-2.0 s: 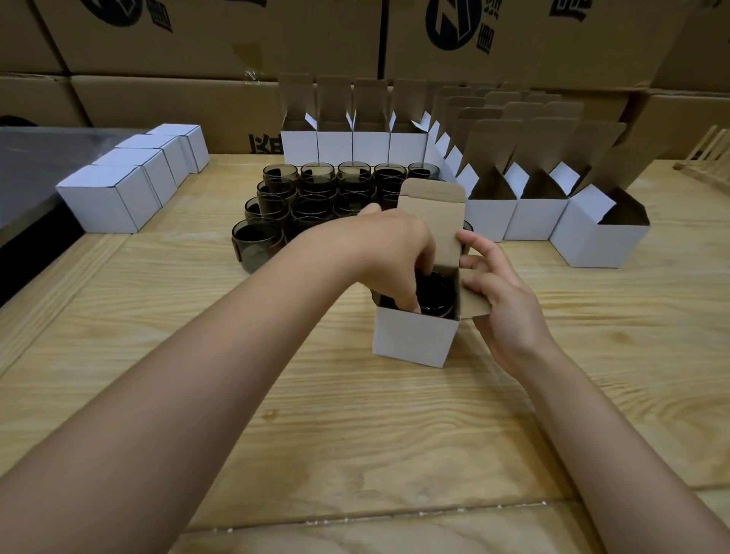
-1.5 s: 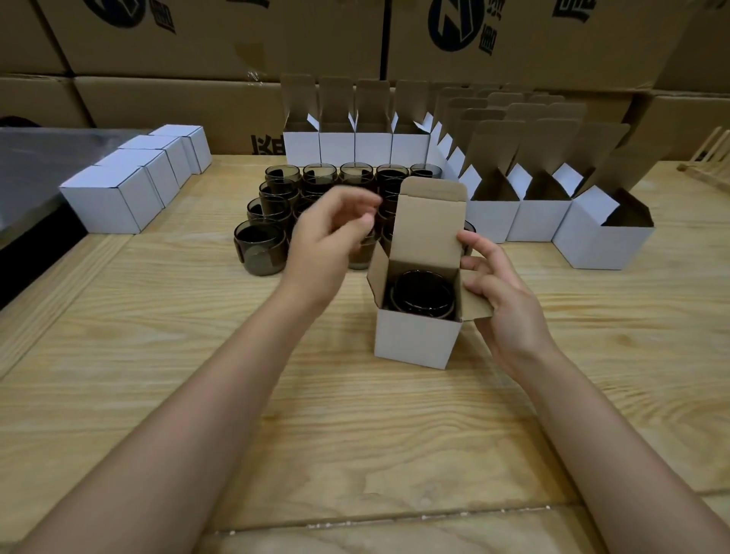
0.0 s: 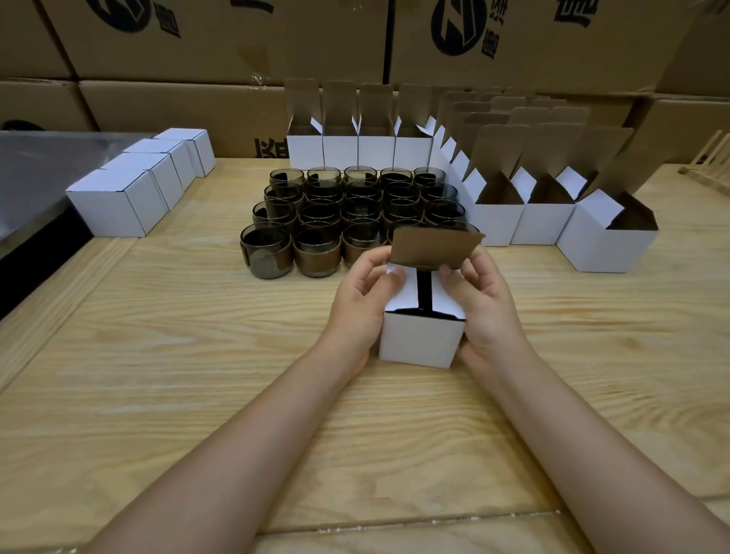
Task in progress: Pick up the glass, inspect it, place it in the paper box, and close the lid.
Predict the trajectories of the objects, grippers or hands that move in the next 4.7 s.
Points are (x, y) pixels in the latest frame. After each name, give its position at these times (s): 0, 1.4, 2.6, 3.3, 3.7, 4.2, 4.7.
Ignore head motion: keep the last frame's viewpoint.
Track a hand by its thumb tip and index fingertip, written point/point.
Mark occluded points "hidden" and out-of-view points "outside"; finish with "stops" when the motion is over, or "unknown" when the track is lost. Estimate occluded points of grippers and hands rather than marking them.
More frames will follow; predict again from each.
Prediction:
small white paper box: (423, 319) (422, 316) (409, 311) (133, 276) (91, 226) (84, 224) (84, 224)
left hand: (403, 269)/(411, 252) (413, 293)/(404, 280) (454, 340)/(367, 251) (173, 290)/(89, 275) (124, 245)/(77, 259) (133, 252)/(50, 265) (336, 259)/(344, 250)
right hand: (435, 267)/(434, 244) (432, 308)/(430, 300) (446, 336)/(446, 315) (433, 322)/(408, 308) (440, 308)/(417, 298) (443, 305)/(419, 290) (441, 299)/(419, 289)

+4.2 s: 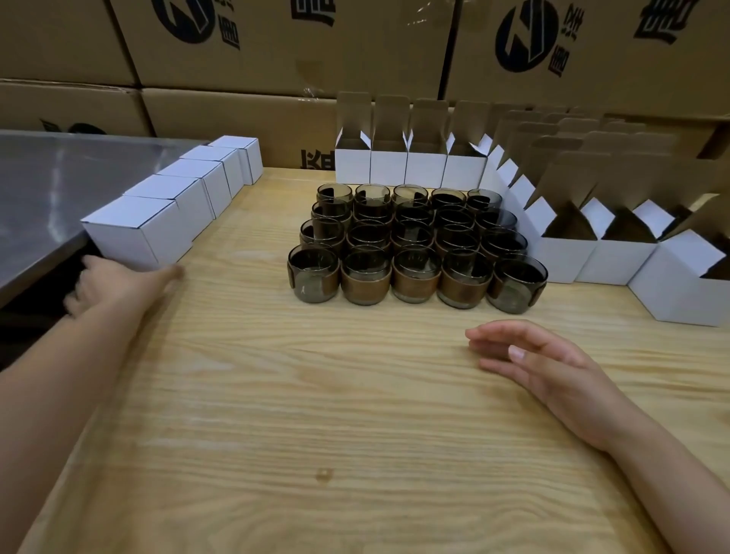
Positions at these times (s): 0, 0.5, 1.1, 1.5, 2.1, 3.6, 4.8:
smoked glass with brown sleeve: (517, 283) (517, 283) (518, 284) (517, 314) (480, 332) (480, 347) (463, 330)
left hand: (179, 263)/(101, 271) (389, 292)/(402, 285) (420, 319)/(433, 316) (423, 317)/(435, 310) (469, 371)/(447, 288) (496, 388)/(478, 315) (489, 364)/(454, 306)
right hand: (507, 354)/(478, 333) (507, 348)/(479, 331) (497, 297)/(510, 271) (484, 308)/(522, 319) (458, 336)/(498, 305) (445, 325)/(480, 309) (495, 316)/(470, 290)

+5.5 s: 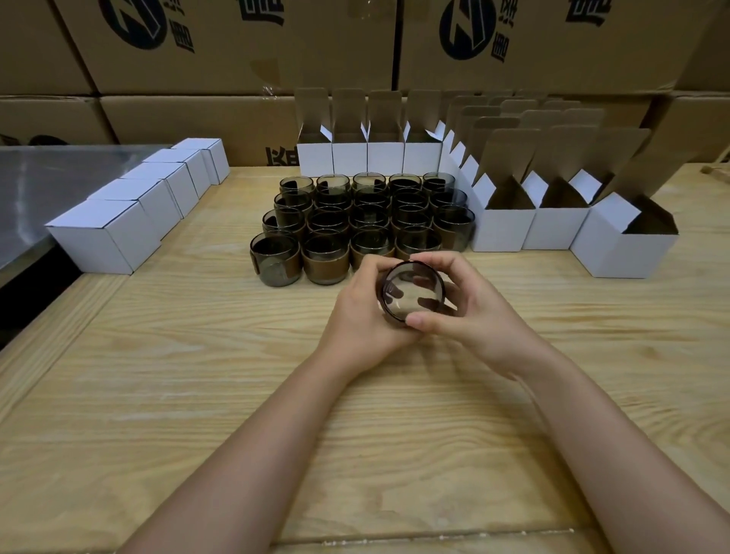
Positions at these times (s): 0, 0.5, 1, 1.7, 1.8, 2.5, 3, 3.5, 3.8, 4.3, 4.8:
smoked glass with brown sleeve: (411, 292) (418, 284) (433, 294) (424, 302) (427, 302) (426, 298) (428, 297) (427, 291) (438, 280) (425, 287) (415, 275)
left hand: (430, 327)/(406, 272) (439, 326)/(410, 229) (449, 334)/(429, 242) (451, 342)/(430, 271) (451, 347)/(431, 269) (452, 338)/(429, 268) (449, 341)/(429, 268) (422, 345)/(425, 271) (436, 330)/(425, 252) (405, 270)/(434, 286) (410, 279)/(416, 269)
right hand: (403, 323)/(409, 261) (448, 272)/(428, 251) (455, 267)/(417, 279) (425, 261)/(417, 281) (414, 271)/(415, 279) (432, 265)/(414, 263) (404, 285)/(411, 265) (392, 319)/(412, 251) (403, 299)/(444, 236) (388, 325)/(419, 239) (387, 297)/(442, 270)

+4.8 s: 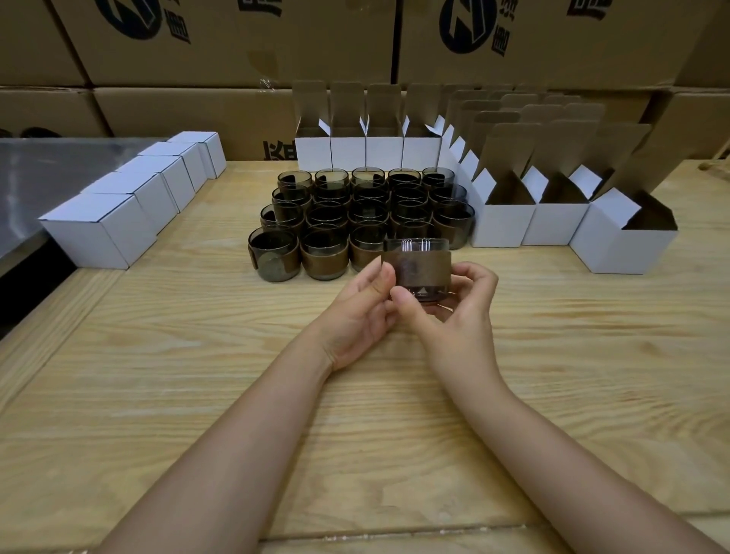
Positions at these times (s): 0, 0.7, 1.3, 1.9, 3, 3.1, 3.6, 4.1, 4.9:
smoked glass with brown sleeve: (416, 270) (401, 256) (414, 251) (391, 250) (393, 262) (398, 267) (416, 274) (413, 292) (408, 288)
left hand: (411, 274)/(416, 264) (397, 260)/(406, 242) (409, 281)/(397, 235) (407, 274)/(386, 237) (422, 287)/(385, 249) (424, 292)/(385, 249) (423, 302)/(407, 261) (438, 325)/(406, 266) (439, 320)/(395, 248)
right hand: (388, 292)/(443, 265) (426, 271)/(419, 264) (441, 258)/(426, 247) (419, 272)/(435, 253) (424, 265)/(422, 250) (420, 270)/(422, 252) (443, 268)/(412, 259) (446, 264)/(412, 273) (575, 235)/(622, 220)

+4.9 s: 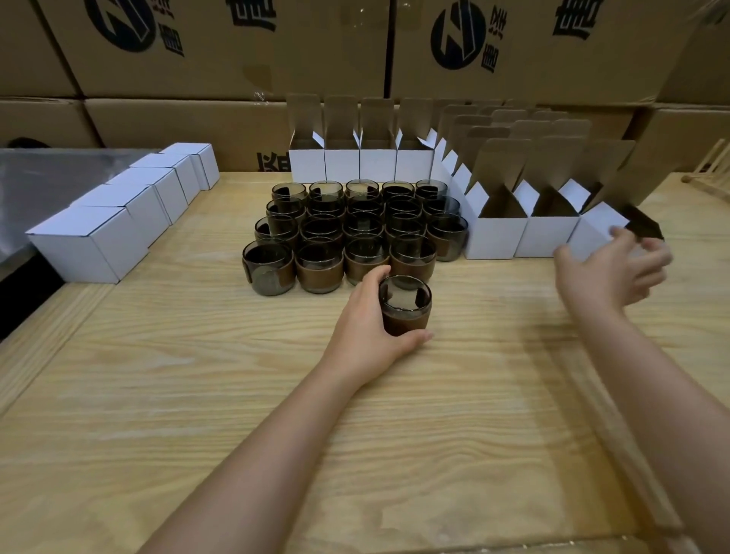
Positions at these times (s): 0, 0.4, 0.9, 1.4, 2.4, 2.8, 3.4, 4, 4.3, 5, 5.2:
smoked glass with brown sleeve: (405, 305) (402, 301) (389, 299) (393, 302) (393, 302) (393, 302) (393, 302) (384, 302) (353, 249) (459, 297) (452, 309)
small white paper box: (616, 242) (613, 246) (538, 290) (451, 317) (480, 334) (499, 334) (497, 334) (483, 335) (464, 344) (450, 346) (446, 345)
left hand: (435, 334)/(391, 262) (429, 328)/(382, 254) (414, 316)/(371, 257) (412, 304)/(404, 243) (452, 324)/(425, 273) (460, 333)/(422, 299) (460, 339)/(425, 304) (402, 301)/(373, 252) (368, 235)/(338, 206) (480, 290)/(453, 256) (476, 315)/(448, 275)
right hand: (567, 249)/(612, 233) (616, 243)/(619, 258) (516, 279)/(520, 289) (446, 287)/(449, 296) (521, 294)/(499, 279) (528, 289)/(508, 271) (527, 285)/(500, 250) (521, 285)/(499, 250) (498, 286)/(478, 251) (496, 289)/(466, 251) (493, 288)/(464, 251)

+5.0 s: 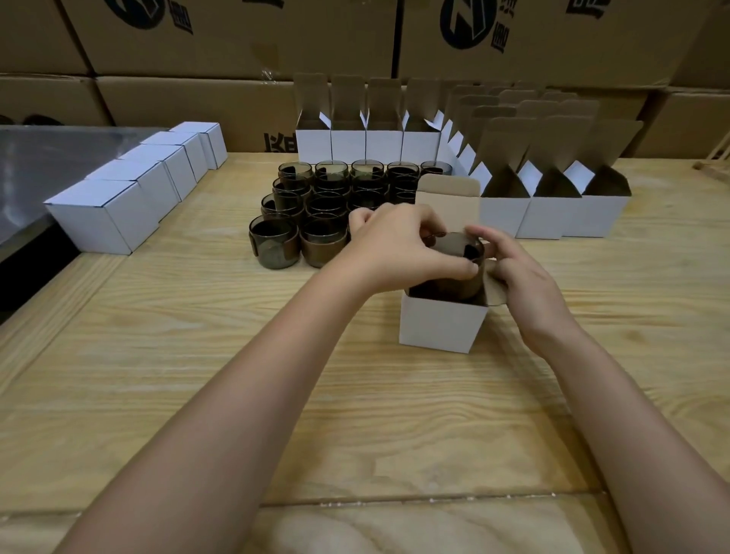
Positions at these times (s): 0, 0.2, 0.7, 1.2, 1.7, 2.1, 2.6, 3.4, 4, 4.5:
smoked glass with brown sleeve: (455, 265) (448, 278) (444, 291) (441, 287) (441, 287) hidden hidden hidden hidden hidden
small white paper box: (443, 305) (439, 305) (438, 304) (439, 305) (440, 304) (440, 304) (437, 304) (437, 303) (437, 299) (416, 284)
left hand: (476, 261)/(452, 229) (472, 286)/(447, 249) (473, 275)/(450, 258) (410, 257)/(423, 246) (411, 259)/(422, 247) (413, 258)/(422, 239) (413, 255)/(420, 249) (422, 281)/(419, 259) (419, 272)/(415, 273) (447, 312)/(404, 259)
right hand: (494, 263)/(465, 225) (491, 262)/(463, 225) (489, 261)/(462, 225) (490, 236)/(472, 212) (471, 254)/(474, 223) (467, 259)/(462, 238) (445, 287)/(438, 262) (460, 279)/(423, 277) (471, 275)/(459, 258) (464, 278)/(445, 257)

